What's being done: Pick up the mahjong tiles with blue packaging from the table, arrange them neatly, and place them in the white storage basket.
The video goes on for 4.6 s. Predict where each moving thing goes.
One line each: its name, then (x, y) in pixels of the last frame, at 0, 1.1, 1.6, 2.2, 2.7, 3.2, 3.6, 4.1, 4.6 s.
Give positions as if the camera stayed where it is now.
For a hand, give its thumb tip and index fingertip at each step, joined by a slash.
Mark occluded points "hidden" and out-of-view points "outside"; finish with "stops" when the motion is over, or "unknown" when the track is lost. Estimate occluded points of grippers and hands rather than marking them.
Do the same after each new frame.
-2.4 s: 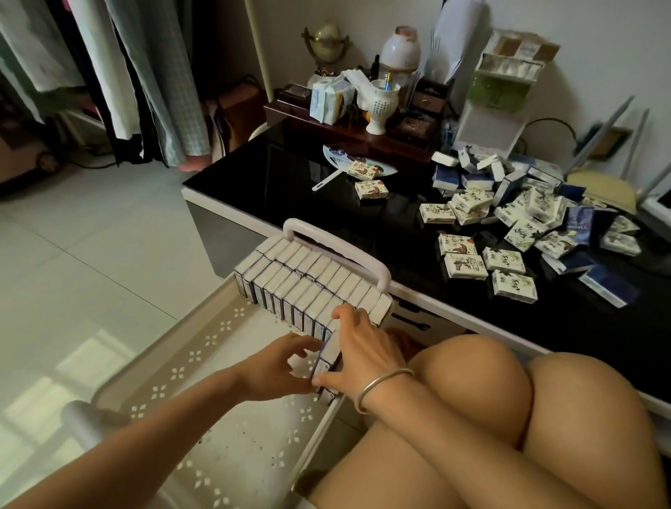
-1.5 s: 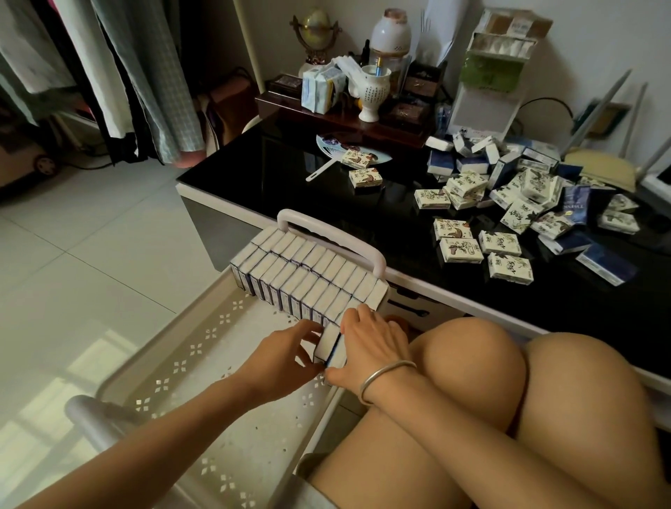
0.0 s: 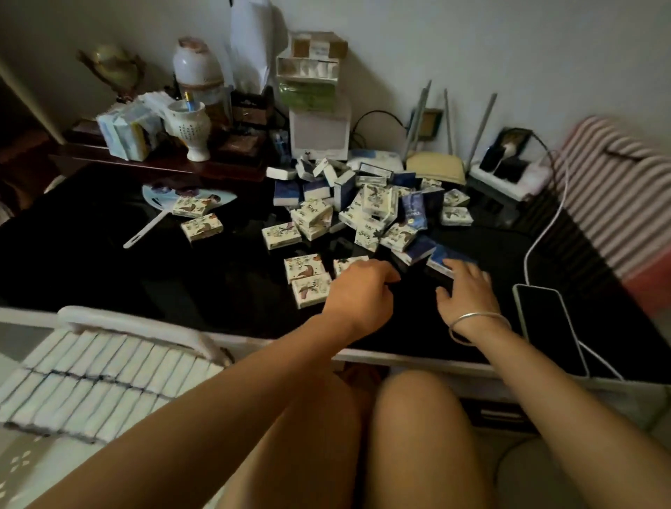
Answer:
blue and white packet: (415, 250) (413, 270) (324, 275) (67, 416) (113, 487) (133, 479) (116, 493) hidden hidden
blue and white packet: (449, 261) (449, 272) (384, 271) (121, 391) (58, 441) (46, 506) (78, 498) hidden hidden
left hand: (381, 283)/(396, 272) (415, 280)/(413, 257) (305, 267)/(327, 266) (69, 427)/(61, 408) outside/(116, 486) (118, 508)/(109, 480) (113, 498)/(86, 507) (163, 377)/(170, 395) (393, 263)/(399, 259)
right hand: (439, 288)/(447, 262) (460, 268)/(444, 271) (401, 258)/(388, 251) (144, 363)/(153, 330) (109, 405)/(107, 382) (92, 456)/(63, 460) (134, 444)/(85, 458) (223, 340)/(190, 346) (431, 284)/(424, 254)

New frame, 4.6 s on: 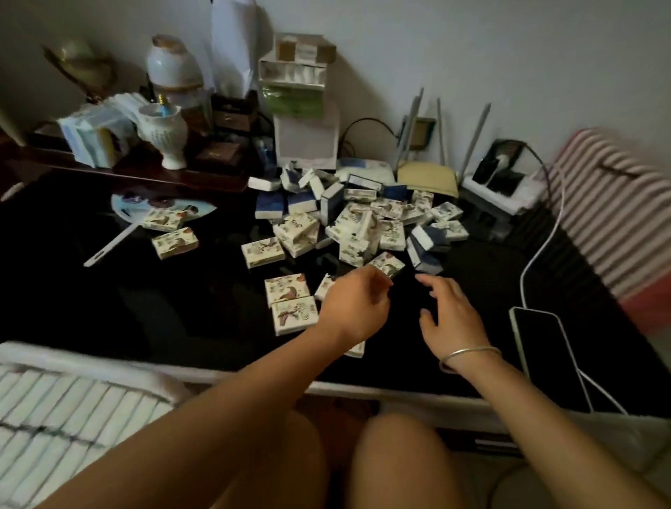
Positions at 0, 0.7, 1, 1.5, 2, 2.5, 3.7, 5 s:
blue and white packet: (423, 256) (417, 290) (415, 300) (348, 291) (5, 422) outside outside hidden
blue and white packet: (429, 237) (437, 267) (453, 295) (416, 305) (119, 392) (16, 429) outside hidden
left hand: (382, 289)/(388, 283) (420, 296)/(414, 296) (428, 318)/(413, 267) (373, 307)/(332, 257) outside/(49, 381) outside outside (292, 202)/(306, 197)
right hand: (424, 310)/(416, 277) (435, 280)/(433, 244) (450, 290)/(460, 279) (420, 300)/(422, 282) (132, 378)/(112, 349) (20, 429)/(14, 387) outside (361, 203)/(320, 178)

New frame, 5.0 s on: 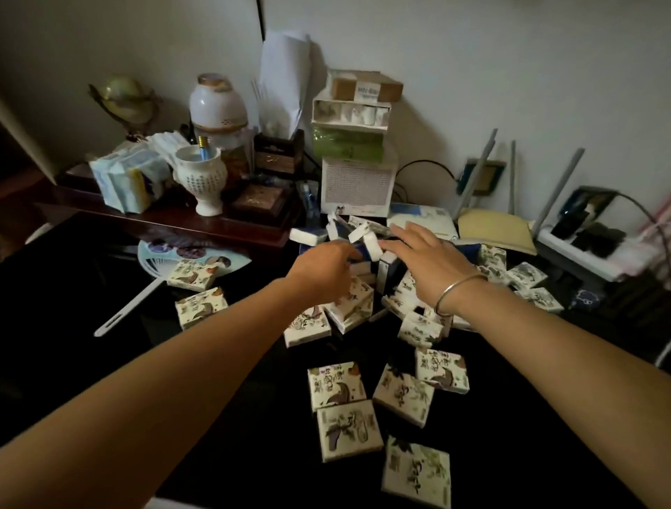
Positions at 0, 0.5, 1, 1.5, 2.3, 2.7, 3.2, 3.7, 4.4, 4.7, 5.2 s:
blue and white packet: (354, 262) (354, 256) (260, 356) outside outside outside outside outside hidden hidden hidden
blue and white packet: (389, 270) (403, 267) (339, 356) outside outside outside outside stops
left hand: (345, 264)/(360, 255) (357, 258)/(352, 249) (230, 361)/(229, 338) outside outside outside outside outside (255, 413)/(278, 397) (315, 311)/(327, 272) (314, 281)/(326, 253)
right hand: (432, 270)/(380, 236) (405, 264)/(410, 256) (353, 325)/(356, 307) outside outside outside outside outside (365, 392)/(331, 379) (381, 340)/(361, 317) (381, 295)/(368, 259)

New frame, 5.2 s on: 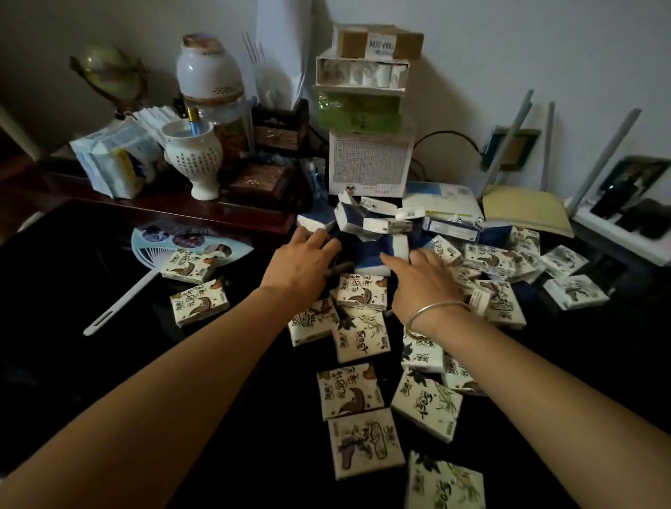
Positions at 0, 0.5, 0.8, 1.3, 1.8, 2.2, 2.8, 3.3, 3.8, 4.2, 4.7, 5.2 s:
blue and white packet: (323, 252) (283, 289) (137, 421) outside outside outside outside outside outside outside hidden hidden
blue and white packet: (373, 257) (352, 313) (290, 426) outside outside hidden outside outside hidden hidden hidden hidden
left hand: (323, 271)/(336, 239) (274, 295)/(272, 251) (125, 436)/(137, 376) outside outside outside outside outside outside outside outside (235, 433)/(270, 437)
right hand: (398, 286)/(382, 245) (360, 317)/(375, 318) (306, 430)/(294, 433) outside outside outside outside outside outside outside outside (382, 435)/(348, 413)

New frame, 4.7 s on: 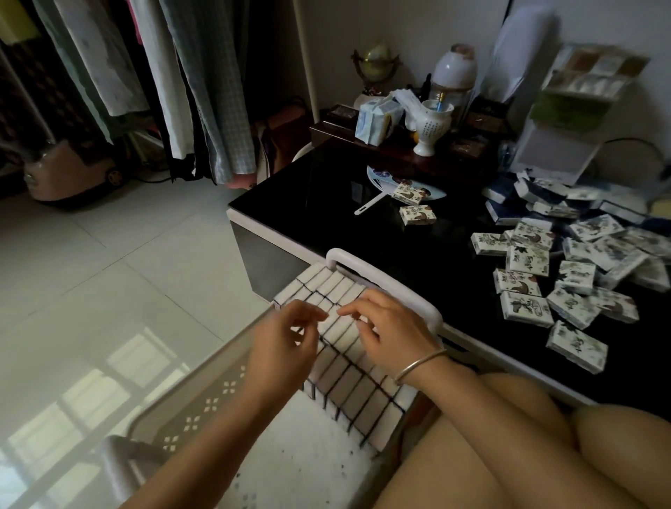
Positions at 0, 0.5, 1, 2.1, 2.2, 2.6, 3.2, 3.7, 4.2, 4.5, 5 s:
blue and white packet: hidden (502, 212) (502, 212) (482, 212) (469, 204) (431, 228) (243, 282) (250, 310) (272, 324) stops
blue and white packet: hidden (538, 188) (538, 188) (530, 182) (520, 192) (488, 223) (358, 293) (332, 311) (328, 291) (282, 270) (252, 296)
left hand: (311, 319)/(327, 316) (487, 251)/(510, 254) (498, 222)/(515, 201) (493, 225)/(473, 201) (483, 218)/(463, 192) (436, 217)/(425, 205) (242, 287)/(234, 271) (254, 314)/(244, 301) (271, 325)/(270, 319) (267, 328)/(275, 317) (270, 330)/(263, 331)
right hand: (357, 318)/(337, 309) (555, 287)/(535, 273) (569, 235)/(559, 216) (528, 192)/(526, 175) (519, 203)/(514, 185) (490, 240)/(476, 217) (355, 295)/(343, 267) (332, 296)/(319, 283) (334, 284)/(327, 256) (289, 268)/(279, 248) (276, 288)/(245, 283)

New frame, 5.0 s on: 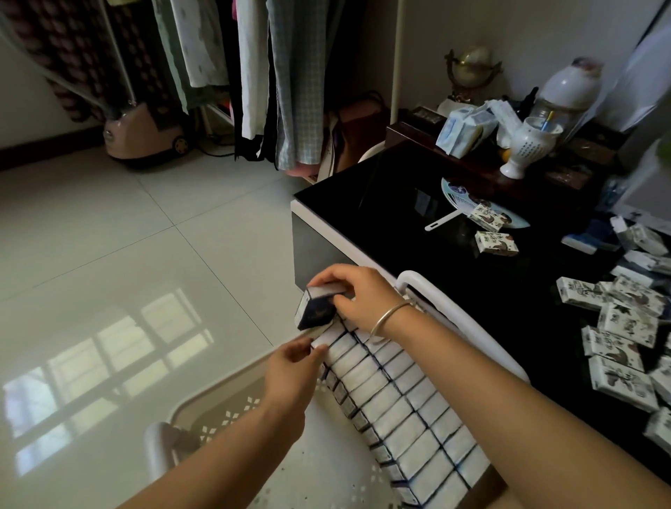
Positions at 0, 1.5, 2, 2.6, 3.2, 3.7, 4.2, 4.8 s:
blue and white packet: (320, 305) (320, 331) (326, 331) stops
blue and white packet: hidden hidden hidden outside (653, 272) outside (615, 326) (411, 417)
blue and white packet: hidden hidden hidden outside outside outside outside (605, 430)
left hand: (325, 341)/(316, 338) (327, 369)/(336, 359) (339, 359)/(335, 332) outside (654, 280)/(641, 271) (651, 282)/(660, 244) (631, 337)/(576, 297) (394, 407)/(393, 365)
right hand: (342, 299)/(311, 286) (357, 342)/(320, 331) (436, 325)/(402, 312) outside outside outside outside (557, 399)/(598, 340)

